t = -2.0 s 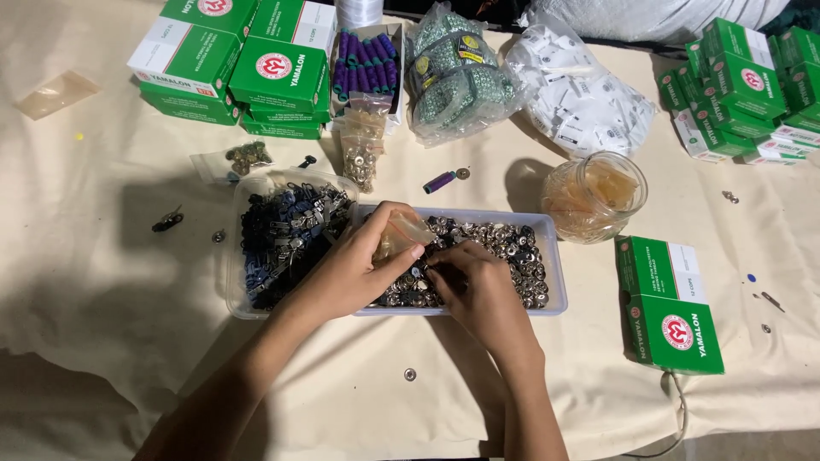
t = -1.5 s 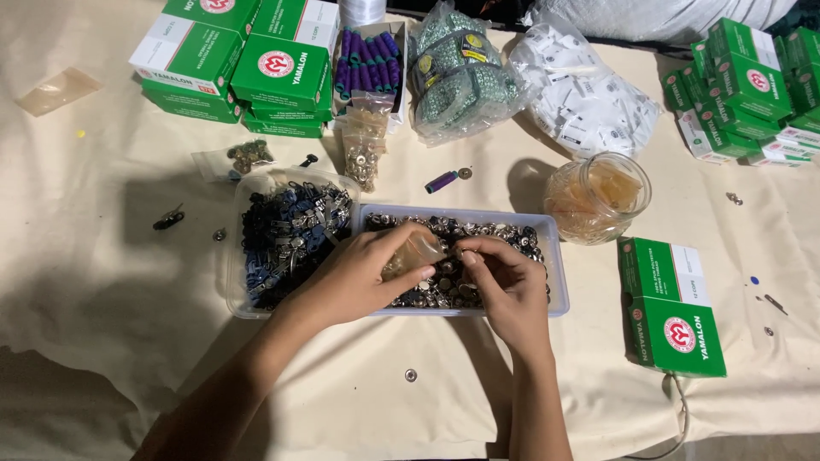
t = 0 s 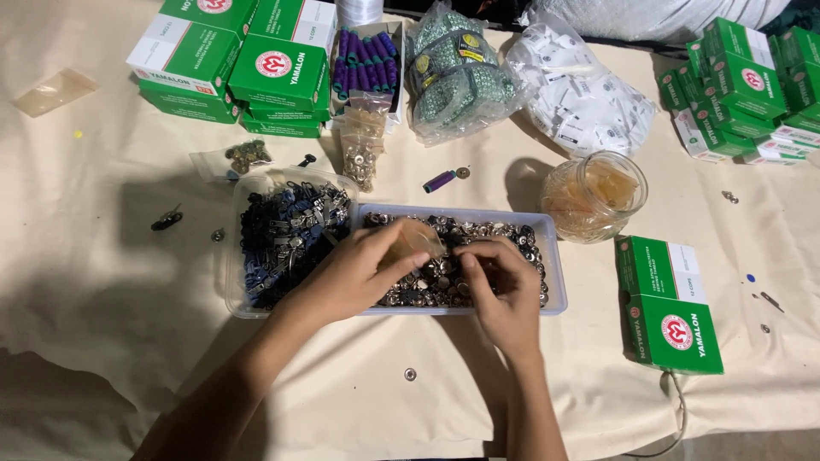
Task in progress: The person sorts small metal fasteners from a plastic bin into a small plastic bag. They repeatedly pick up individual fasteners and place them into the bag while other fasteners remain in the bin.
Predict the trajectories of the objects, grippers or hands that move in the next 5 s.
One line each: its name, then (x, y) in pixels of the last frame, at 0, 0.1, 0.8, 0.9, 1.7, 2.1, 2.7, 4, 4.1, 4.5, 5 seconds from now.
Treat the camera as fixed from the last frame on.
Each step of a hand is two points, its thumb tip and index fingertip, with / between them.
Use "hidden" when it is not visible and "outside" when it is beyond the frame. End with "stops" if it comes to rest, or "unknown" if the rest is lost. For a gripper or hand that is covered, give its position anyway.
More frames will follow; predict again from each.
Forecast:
small clear plastic bag: (411, 243) (404, 235) (395, 232) (399, 235) (405, 245) (417, 256) (419, 271) (413, 239) (414, 239) (414, 239) (417, 267)
small metal snap fastener: hidden hidden hidden hidden hidden (460, 253) (446, 266) hidden hidden hidden hidden
left hand: (424, 257)/(435, 233) (414, 246)/(420, 236) (408, 245)/(416, 221) (413, 243)/(423, 222) (424, 260)/(434, 223) (430, 272)/(444, 235) (435, 300)/(443, 251) (420, 247)/(430, 228) (419, 248)/(430, 231) (421, 249)/(432, 229) (438, 297)/(444, 243)
right hand: (468, 254)/(455, 247) (453, 280)/(450, 274) (462, 271)/(461, 261) (466, 265)/(463, 254) (453, 271)/(450, 261) (469, 259)/(471, 250) (458, 273)/(449, 268) (460, 301)/(452, 291) (460, 302)/(452, 293) (454, 301)/(448, 289) (454, 271)/(466, 264)

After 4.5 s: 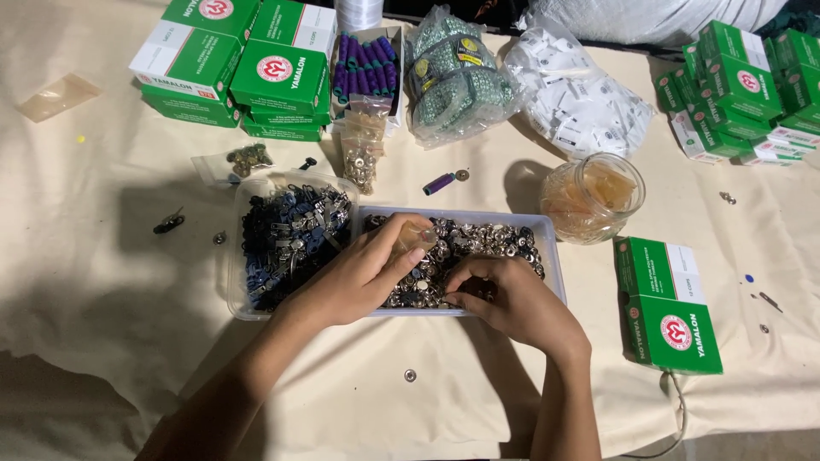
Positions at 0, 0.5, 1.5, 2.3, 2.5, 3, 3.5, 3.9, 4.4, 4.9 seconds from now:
small clear plastic bag: (413, 239) (416, 267) (413, 271) (409, 254) (413, 258) stops
small metal snap fastener: hidden (450, 260) (439, 273) hidden hidden hidden hidden hidden hidden hidden
left hand: (419, 249)/(430, 229) (436, 296)/(442, 243) (433, 303)/(445, 250) (423, 271)/(432, 222) (428, 283)/(438, 232) stops
right hand: (452, 300)/(446, 288) (452, 271)/(464, 264) (436, 277)/(450, 276) (457, 284)/(450, 280) (450, 296)/(442, 283) (449, 290)/(442, 276) (449, 289)/(449, 270) (446, 294)/(442, 276) (447, 292)/(444, 276) (453, 282)/(450, 270)

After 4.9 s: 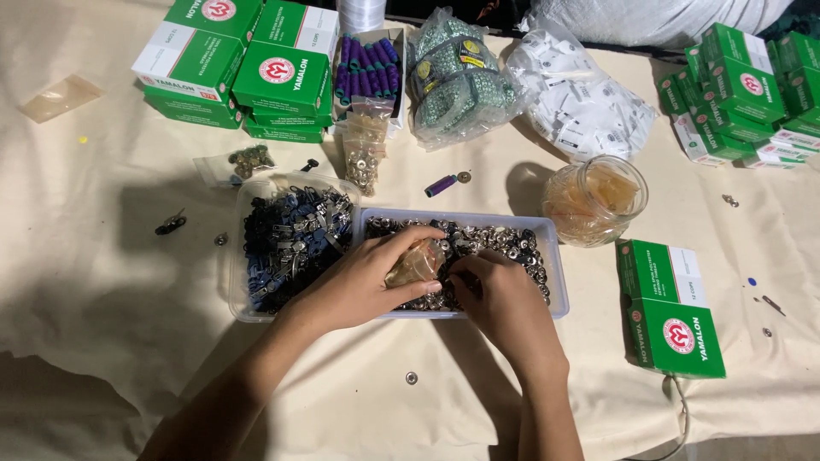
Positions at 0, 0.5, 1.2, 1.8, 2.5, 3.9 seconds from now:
small clear plastic bag: (418, 264) (417, 264) (418, 264) (419, 266) (419, 272) (397, 235)
left hand: (434, 289)/(443, 238) (435, 290)/(444, 237) (435, 290)/(443, 238) (436, 293)/(445, 237) (435, 300)/(447, 250) (415, 250)/(414, 239)
right hand: (455, 284)/(452, 272) (452, 286)/(450, 272) (453, 286)/(449, 273) (467, 266)/(471, 246) (447, 271)/(453, 261) (442, 289)/(438, 282)

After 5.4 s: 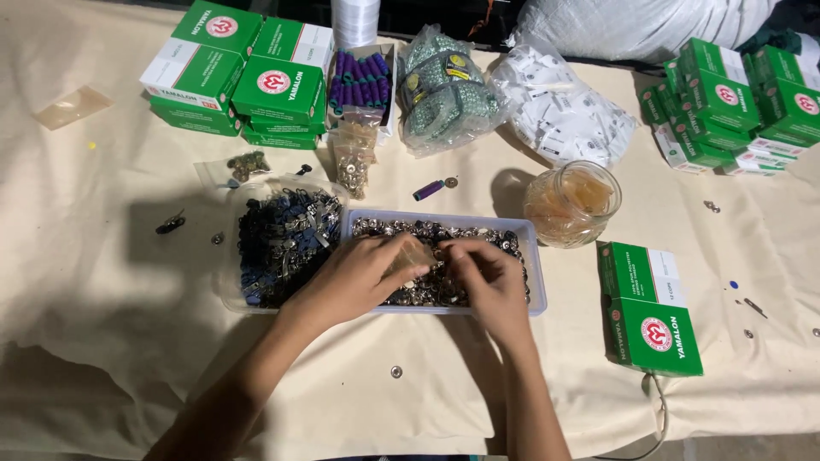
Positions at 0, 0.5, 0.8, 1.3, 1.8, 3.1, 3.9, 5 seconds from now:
small clear plastic bag: (410, 257) (435, 200) (449, 188) (429, 206) (430, 212) (436, 213) (434, 230) (435, 238)
left hand: (420, 269)/(421, 254) (455, 192)/(455, 193) (447, 194)/(455, 208) (429, 211)/(434, 195) (432, 218)/(433, 207) (440, 221)/(441, 201) (441, 242)/(446, 200) (447, 254)/(446, 217)
right hand: (455, 252)/(445, 251) (460, 262)/(455, 246) (462, 263)/(458, 247) (468, 253)/(463, 246) (446, 278)/(445, 258) (446, 276)/(445, 266) (452, 268)/(454, 257) (461, 288)/(456, 275)

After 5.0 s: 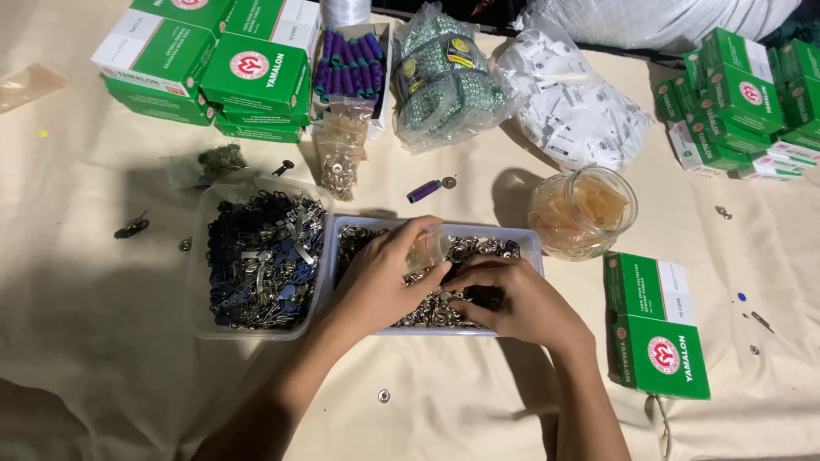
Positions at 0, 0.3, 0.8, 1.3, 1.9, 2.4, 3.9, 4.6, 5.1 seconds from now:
small clear plastic bag: (427, 251) (420, 272) (430, 278) (430, 282) (421, 261) (420, 262) (425, 275) (429, 268) (417, 256)
small metal snap fastener: hidden hidden hidden hidden (451, 260) (453, 265) (442, 279) hidden hidden
left hand: (439, 270)/(440, 228) (436, 285)/(440, 259) (418, 298)/(440, 263) (423, 301)/(446, 261) (425, 273)/(437, 239) (423, 271)/(437, 236) (446, 307)/(446, 264) (448, 298)/(438, 263) (452, 279)/(435, 220)
right hand: (454, 308)/(449, 293) (451, 302)/(445, 293) (471, 306)/(461, 290) (457, 312)/(448, 299) (457, 273)/(453, 251) (446, 274)/(445, 254) (446, 284)/(447, 274) (458, 271)/(449, 248) (465, 260)/(454, 250)

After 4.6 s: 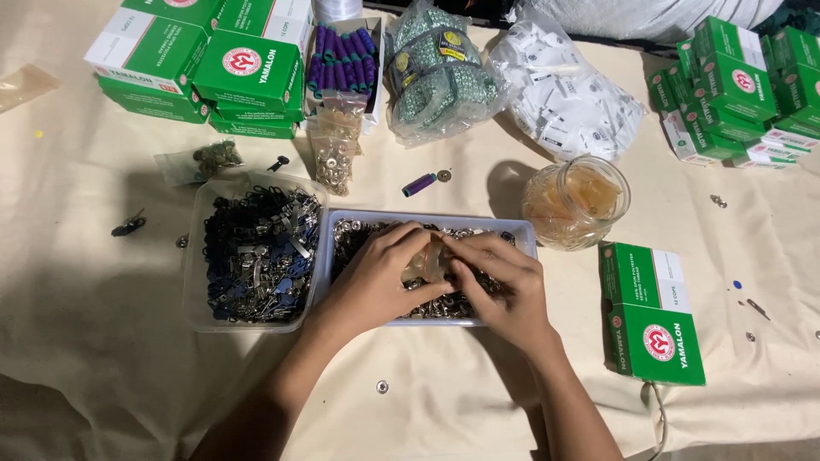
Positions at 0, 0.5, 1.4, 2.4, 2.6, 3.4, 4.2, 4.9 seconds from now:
small clear plastic bag: (425, 260) (413, 248) (411, 198) (414, 249) (420, 254) (408, 246) (404, 258) (399, 236)
left hand: (444, 289)/(434, 255) (448, 269)/(430, 211) (430, 208)/(425, 177) (419, 267)/(426, 233) (427, 282)/(429, 238) (419, 267)/(418, 228) (390, 264)/(407, 251) (412, 245)/(411, 228)
right hand: (454, 262)/(444, 239) (460, 251)/(449, 241) (428, 286)/(421, 267) (452, 251)/(463, 239) (455, 246)/(458, 240) (432, 286)/(428, 264) (424, 282)/(422, 267) (424, 274)/(420, 262)

